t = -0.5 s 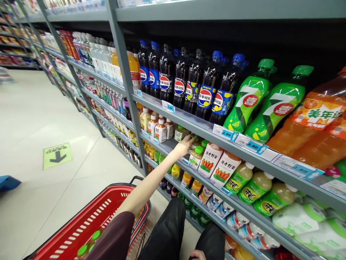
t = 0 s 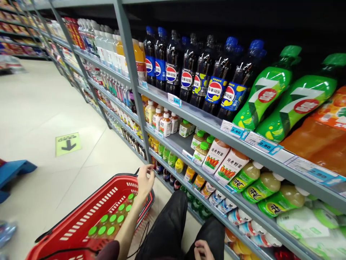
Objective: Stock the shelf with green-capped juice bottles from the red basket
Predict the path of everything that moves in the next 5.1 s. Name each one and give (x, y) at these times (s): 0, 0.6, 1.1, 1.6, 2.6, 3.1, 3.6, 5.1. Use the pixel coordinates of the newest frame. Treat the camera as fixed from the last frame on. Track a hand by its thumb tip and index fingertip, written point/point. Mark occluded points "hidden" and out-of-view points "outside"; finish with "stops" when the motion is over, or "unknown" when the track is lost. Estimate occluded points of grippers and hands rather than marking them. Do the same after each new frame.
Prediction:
green-capped juice bottle: hidden hidden hidden hidden hidden (125, 211) (163, 189) (205, 226)
left hand: (151, 170)/(153, 168) (124, 243)/(120, 242) (128, 238)/(125, 239) (137, 215)/(134, 206) unknown

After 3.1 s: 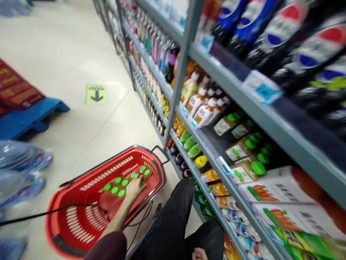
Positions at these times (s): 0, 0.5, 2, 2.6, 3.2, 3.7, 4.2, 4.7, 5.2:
green-capped juice bottle: (138, 183) (184, 186) outside outside outside outside outside outside outside
left hand: (145, 183)/(144, 180) (183, 193)/(187, 192) (251, 256)/(249, 241) (242, 255)/(240, 232) outside/(244, 238) (240, 256)/(240, 240) (234, 250)/(233, 233) (233, 248)/(230, 231) (232, 248)/(230, 230)

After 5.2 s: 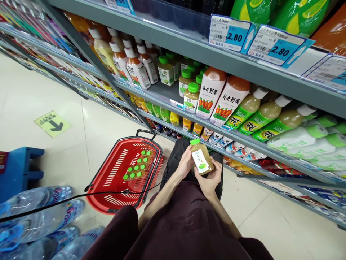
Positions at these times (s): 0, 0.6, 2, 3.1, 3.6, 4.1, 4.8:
green-capped juice bottle: (201, 157) (200, 160) (198, 161) (194, 161) (193, 159) stops
left hand: (191, 150)/(196, 145) (193, 152)/(195, 139) (201, 153)/(201, 145) (191, 150)/(196, 143) (191, 148)/(193, 141) (194, 149)/(194, 142) (192, 151)/(192, 144)
right hand: (197, 168)/(211, 161) (209, 163)/(194, 165) (202, 165)/(192, 179) (198, 165)/(184, 172) (193, 166)/(190, 165) (189, 169)/(198, 162) (191, 167)/(199, 159)

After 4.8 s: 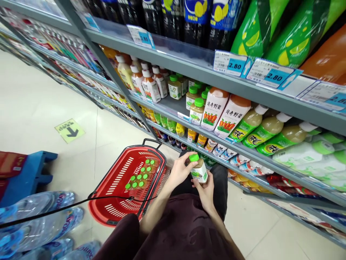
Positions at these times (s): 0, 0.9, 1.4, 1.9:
green-capped juice bottle: (198, 168) (175, 105) (182, 107) (184, 109)
left hand: (196, 162)/(197, 154) (169, 101)/(171, 93) (183, 99)/(186, 93) (186, 98)/(189, 92)

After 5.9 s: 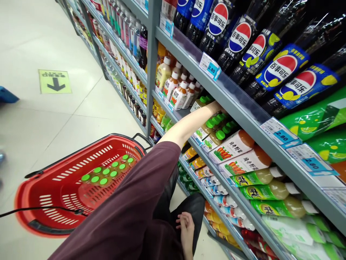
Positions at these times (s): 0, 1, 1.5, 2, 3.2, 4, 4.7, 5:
right hand: (183, 215)/(181, 214) (183, 214)/(181, 214) (182, 215)/(180, 214) (180, 215)/(180, 214) (172, 214)/(174, 213) unknown

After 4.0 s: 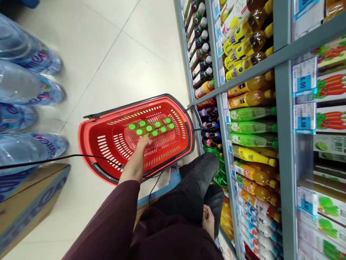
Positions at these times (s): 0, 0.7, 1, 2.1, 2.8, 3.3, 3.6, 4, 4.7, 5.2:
green-capped juice bottle: (147, 139) (150, 146) (151, 148) (231, 210) (239, 245) outside outside outside outside outside

